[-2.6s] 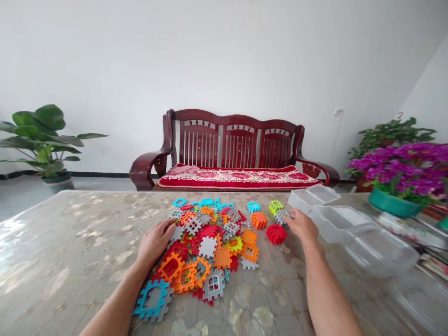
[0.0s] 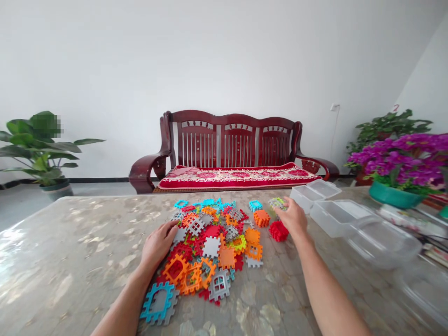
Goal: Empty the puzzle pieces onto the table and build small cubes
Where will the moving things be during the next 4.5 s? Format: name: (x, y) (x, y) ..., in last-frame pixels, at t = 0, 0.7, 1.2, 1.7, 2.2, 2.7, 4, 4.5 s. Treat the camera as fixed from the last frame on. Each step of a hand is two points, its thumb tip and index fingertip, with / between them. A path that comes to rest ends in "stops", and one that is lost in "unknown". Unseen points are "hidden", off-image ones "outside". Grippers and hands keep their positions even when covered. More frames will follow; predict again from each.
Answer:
gray lattice puzzle piece: (278, 203) (285, 213) (284, 213) (284, 213) (284, 213) (284, 213) (284, 213) hidden
solid gray puzzle piece: (211, 246) (211, 246) (211, 246) (211, 246) (211, 246) (211, 246) (215, 238) (280, 205)
right hand: (276, 207)/(283, 198) (285, 213)/(292, 205) (264, 210)/(262, 203) (234, 235)/(232, 223) (247, 226)/(237, 217) (222, 250)/(216, 238) (223, 243)/(218, 226) (283, 208)/(290, 200)

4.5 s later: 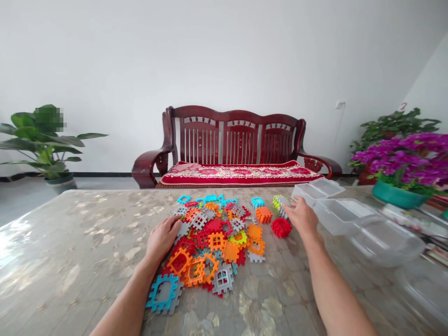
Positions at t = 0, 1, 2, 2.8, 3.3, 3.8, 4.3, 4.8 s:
red window puzzle piece: hidden hidden (231, 225) (230, 220) (236, 214) (237, 219) (238, 215) (281, 222)
left hand: (179, 221)/(182, 218) (193, 219)/(194, 212) (184, 218)/(188, 213) (186, 219)/(190, 215) stops
right hand: (285, 206)/(293, 198) (235, 233)/(226, 219) (240, 223)/(235, 214) (231, 227)/(229, 214) (241, 218)/(235, 213) (237, 225)/(240, 215) (241, 221)/(242, 210) (280, 223)/(285, 211)

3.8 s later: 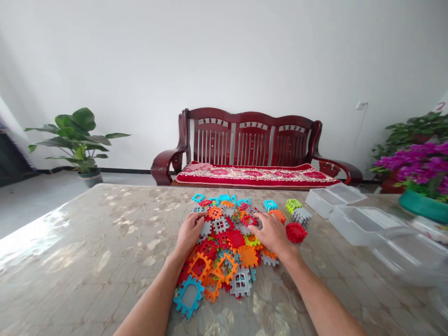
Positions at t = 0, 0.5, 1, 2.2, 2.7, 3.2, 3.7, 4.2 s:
red window puzzle piece: (251, 219) (252, 216) (296, 225) stops
solid red puzzle piece: (235, 238) (235, 238) (235, 238) (235, 238) (237, 232) (251, 223) stops
right hand: (250, 226)/(253, 216) (255, 222)/(255, 211) (295, 227)/(300, 215) (243, 243)/(243, 229) (243, 231)/(241, 232) (256, 229)/(254, 215) (254, 229)/(250, 215) (253, 228)/(255, 215)

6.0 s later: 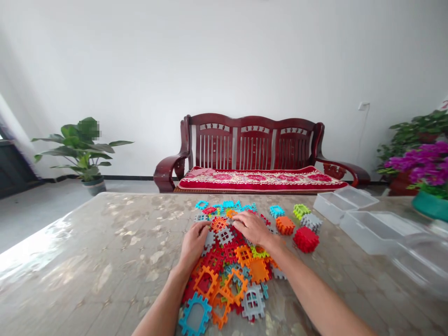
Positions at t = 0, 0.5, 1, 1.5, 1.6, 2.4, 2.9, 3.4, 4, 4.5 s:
blue cutout puzzle piece: hidden hidden hidden hidden hidden hidden (242, 211) (245, 214) (240, 211) (274, 204)
right hand: (235, 221)/(232, 219) (249, 208)/(240, 207) (255, 208)/(246, 208) (249, 215)/(246, 210) (247, 216)/(246, 212) (269, 204)/(264, 200) (247, 218)/(246, 208) (258, 207)/(255, 196) (244, 219)/(241, 205) (272, 210)/(276, 197)

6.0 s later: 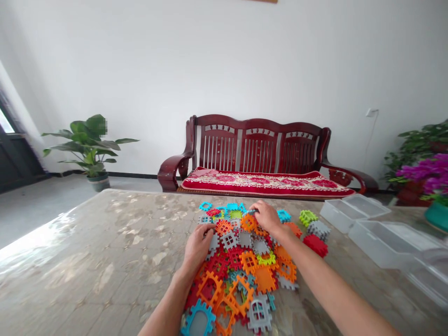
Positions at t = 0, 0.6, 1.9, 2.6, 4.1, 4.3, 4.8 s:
blue puzzle piece: (251, 212) (251, 218) (280, 205) (278, 211) (283, 213) stops
solid blue puzzle piece: (232, 206) (232, 206) (232, 206) (232, 206) hidden (241, 212) (245, 206)
right hand: (258, 214)/(249, 212) (253, 224)/(247, 215) (278, 208)/(279, 203) (276, 214)/(278, 207) (231, 208)/(231, 211) (243, 211)/(236, 207) (246, 210)/(240, 207)

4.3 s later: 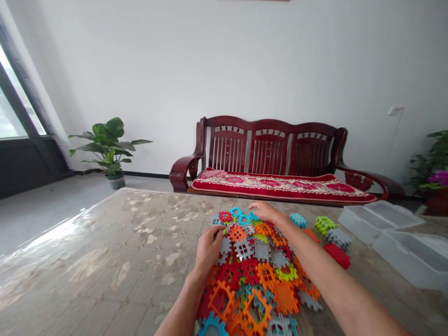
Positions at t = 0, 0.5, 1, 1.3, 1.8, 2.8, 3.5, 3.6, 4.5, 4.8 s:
solid blue puzzle piece: (253, 216) (257, 210) (256, 223) (257, 223) (259, 221) (275, 210) (296, 217) (293, 217) (296, 219) (296, 219)
right hand: (255, 214)/(247, 209) (258, 214)/(252, 210) (258, 222)/(257, 216) (258, 230)/(254, 217) (259, 221)/(258, 222) (274, 217)/(275, 207) (295, 216)/(301, 209) (290, 212)/(291, 206) (247, 219)/(242, 216) (250, 214)/(247, 214)

